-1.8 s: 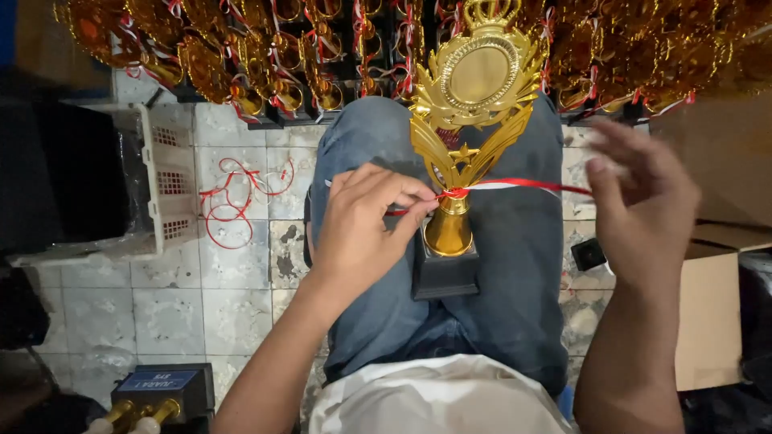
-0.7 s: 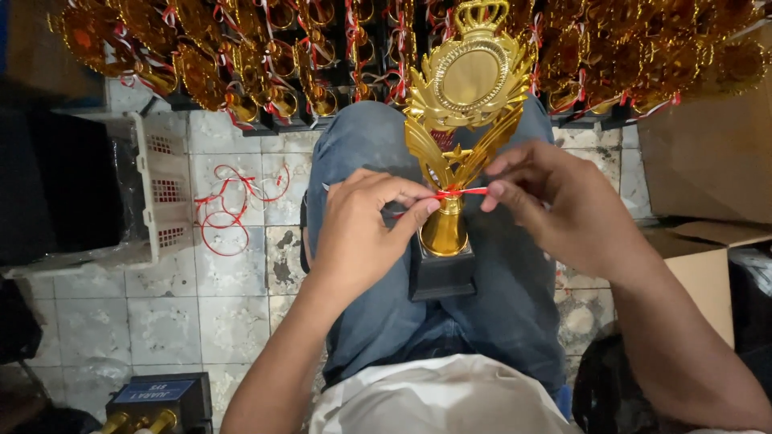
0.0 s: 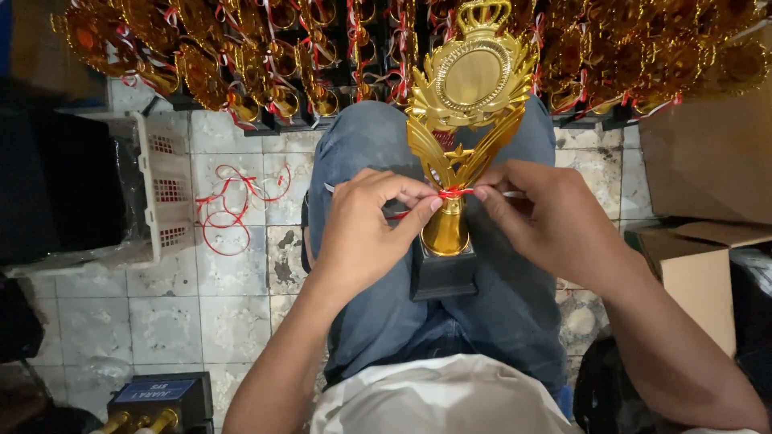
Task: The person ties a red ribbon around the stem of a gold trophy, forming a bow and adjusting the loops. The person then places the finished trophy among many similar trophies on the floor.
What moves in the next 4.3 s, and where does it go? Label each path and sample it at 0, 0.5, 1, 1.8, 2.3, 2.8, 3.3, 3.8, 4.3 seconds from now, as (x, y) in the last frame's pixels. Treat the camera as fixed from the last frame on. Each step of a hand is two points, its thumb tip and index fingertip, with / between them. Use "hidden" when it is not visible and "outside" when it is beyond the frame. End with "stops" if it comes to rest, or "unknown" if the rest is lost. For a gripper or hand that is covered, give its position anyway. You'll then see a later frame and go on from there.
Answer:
red and white ribbon: (451, 193) (450, 194) (453, 193) (465, 190) (475, 190) (475, 191) (475, 188) (480, 191) (476, 186)
left hand: (437, 201)/(436, 200) (427, 200)/(429, 202) (436, 203)/(434, 201) (415, 200)/(458, 199) (410, 200)/(467, 191) (414, 196)/(467, 188) (414, 200)/(468, 185) (422, 195)/(467, 186) (432, 200)/(452, 190)
right hand: (482, 195)/(477, 195) (478, 191)/(480, 202) (486, 200)/(483, 208) (494, 199)/(481, 192) (528, 199)/(514, 197) (579, 217)/(563, 218) (482, 198)/(474, 192) (513, 215)/(497, 219) (476, 187)/(462, 192)

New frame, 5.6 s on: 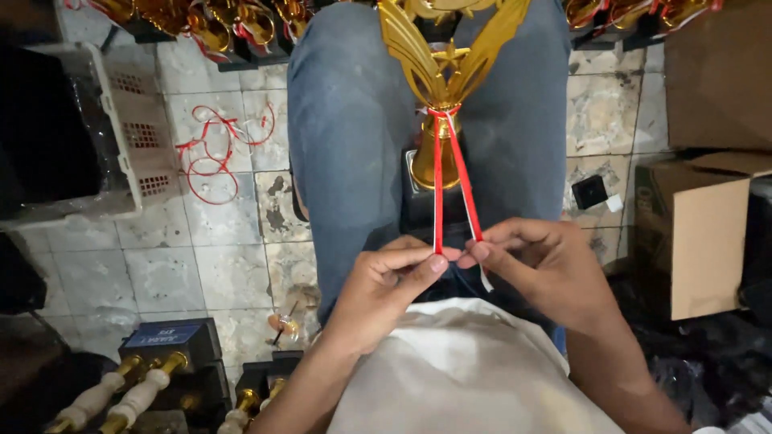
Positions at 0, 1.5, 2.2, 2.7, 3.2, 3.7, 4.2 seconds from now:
left hand: (445, 260)/(460, 252) (463, 288)/(465, 280) (468, 293)/(465, 290) (463, 293)/(455, 280) (314, 246)/(312, 240) (260, 172)/(264, 176) (289, 181)/(270, 122)
right hand: (476, 251)/(469, 252) (467, 283)/(474, 281) (475, 288)/(483, 281) (464, 287)/(470, 284) (640, 148)/(645, 145) (612, 104)/(601, 113) (603, 131)/(580, 85)

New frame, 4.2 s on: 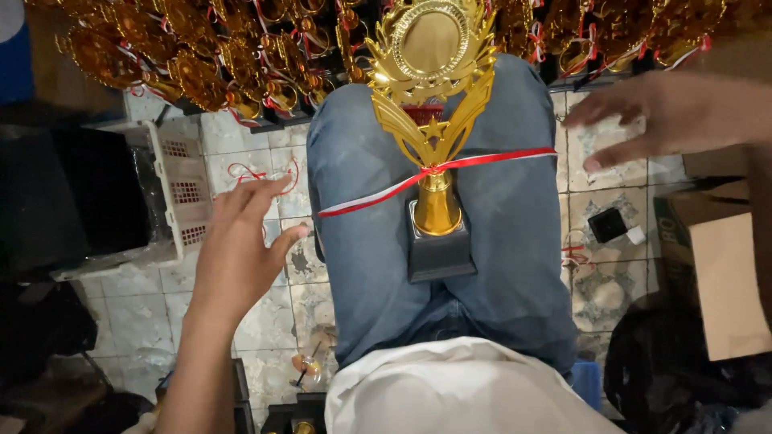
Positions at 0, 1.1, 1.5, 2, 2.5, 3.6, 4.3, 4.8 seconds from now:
gold trophy with black base: (434, 137) (439, 136) (438, 135) (435, 136) (434, 136) (431, 161) stops
red and white ribbon: (434, 170) (443, 167) (442, 175) (433, 160) (425, 162) (426, 183) stops
left hand: (304, 228)/(287, 179) (385, 178)/(423, 171) (388, 172)/(425, 167) (408, 186)/(413, 178) (394, 199)/(398, 191) (376, 198)/(384, 204) (384, 216)/(390, 219) (388, 221)/(396, 218)
right hand: (589, 170)/(566, 129) (496, 181)/(481, 184) (451, 192)/(443, 183) (433, 166)/(427, 154) (428, 165)/(437, 152) (436, 185)/(451, 173) (434, 185)/(442, 173) (435, 188)/(442, 176)

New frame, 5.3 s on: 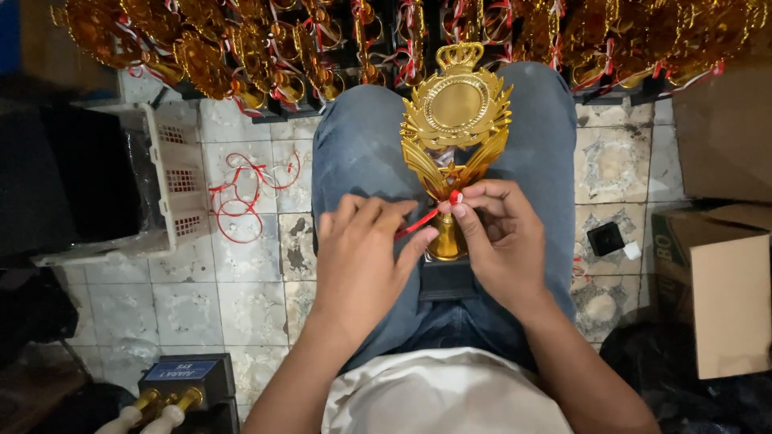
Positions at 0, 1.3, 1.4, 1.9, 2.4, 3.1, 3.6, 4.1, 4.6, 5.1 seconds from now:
red and white ribbon: (448, 204) (449, 206) (463, 213) (453, 205) (446, 206) (458, 205) (461, 198) (461, 198) (453, 198) (447, 204)
left hand: (430, 234)/(415, 215) (462, 227)/(459, 223) (458, 211)/(464, 213) (459, 209)/(433, 197) (459, 208)/(428, 202) (459, 193)/(430, 197) (451, 192)/(429, 193) (457, 192)/(434, 191) (432, 192)/(417, 205) (425, 239)/(400, 193)
right hand: (455, 206)/(462, 192) (460, 212)/(462, 190) (464, 214)/(465, 189) (454, 216)/(470, 189) (460, 205)/(455, 195) (454, 206)/(488, 189) (457, 202)/(469, 196) (460, 206)/(465, 208) (484, 198)/(503, 206) (469, 238)/(481, 175)

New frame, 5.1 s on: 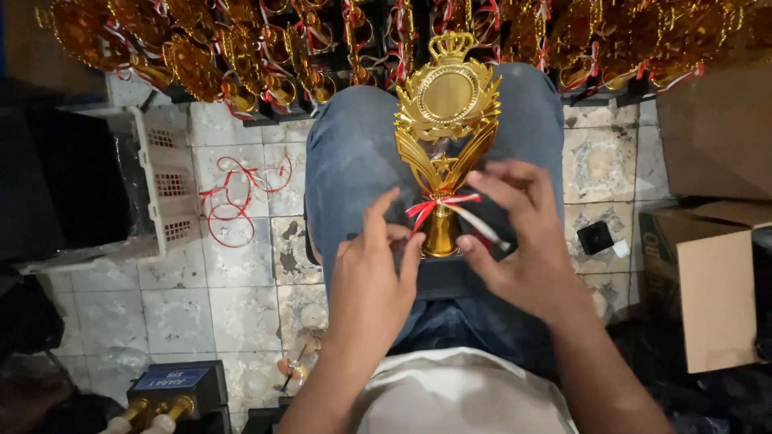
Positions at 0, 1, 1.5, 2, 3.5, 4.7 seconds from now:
left hand: (418, 238)/(393, 192) (429, 218)/(424, 202) (425, 209)/(433, 201) (424, 208)/(427, 203) (438, 207)/(440, 205) (434, 201)/(434, 204)
right hand: (461, 236)/(472, 173) (466, 219)/(483, 212) (471, 216)/(466, 212) (418, 233)/(413, 227) (502, 210)/(499, 210) (466, 199)/(457, 195)

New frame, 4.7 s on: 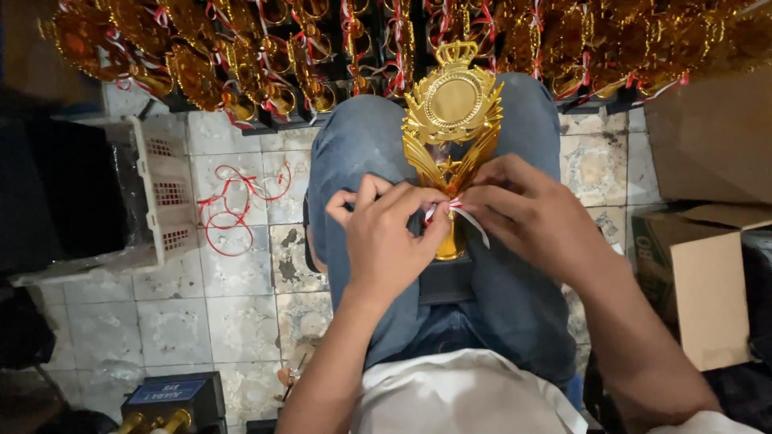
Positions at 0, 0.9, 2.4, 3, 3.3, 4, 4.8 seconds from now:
left hand: (442, 204)/(442, 208) (440, 204)/(441, 205) (451, 207)/(441, 208) (444, 201)/(447, 207) (445, 201)/(448, 207) (433, 219)/(429, 199) (434, 215)/(428, 203)
right hand: (472, 203)/(464, 199) (463, 215)/(461, 206) (473, 218)/(472, 202) (475, 212)/(473, 196) (476, 208)/(471, 194) (480, 221)/(491, 209) (489, 217)/(489, 212)

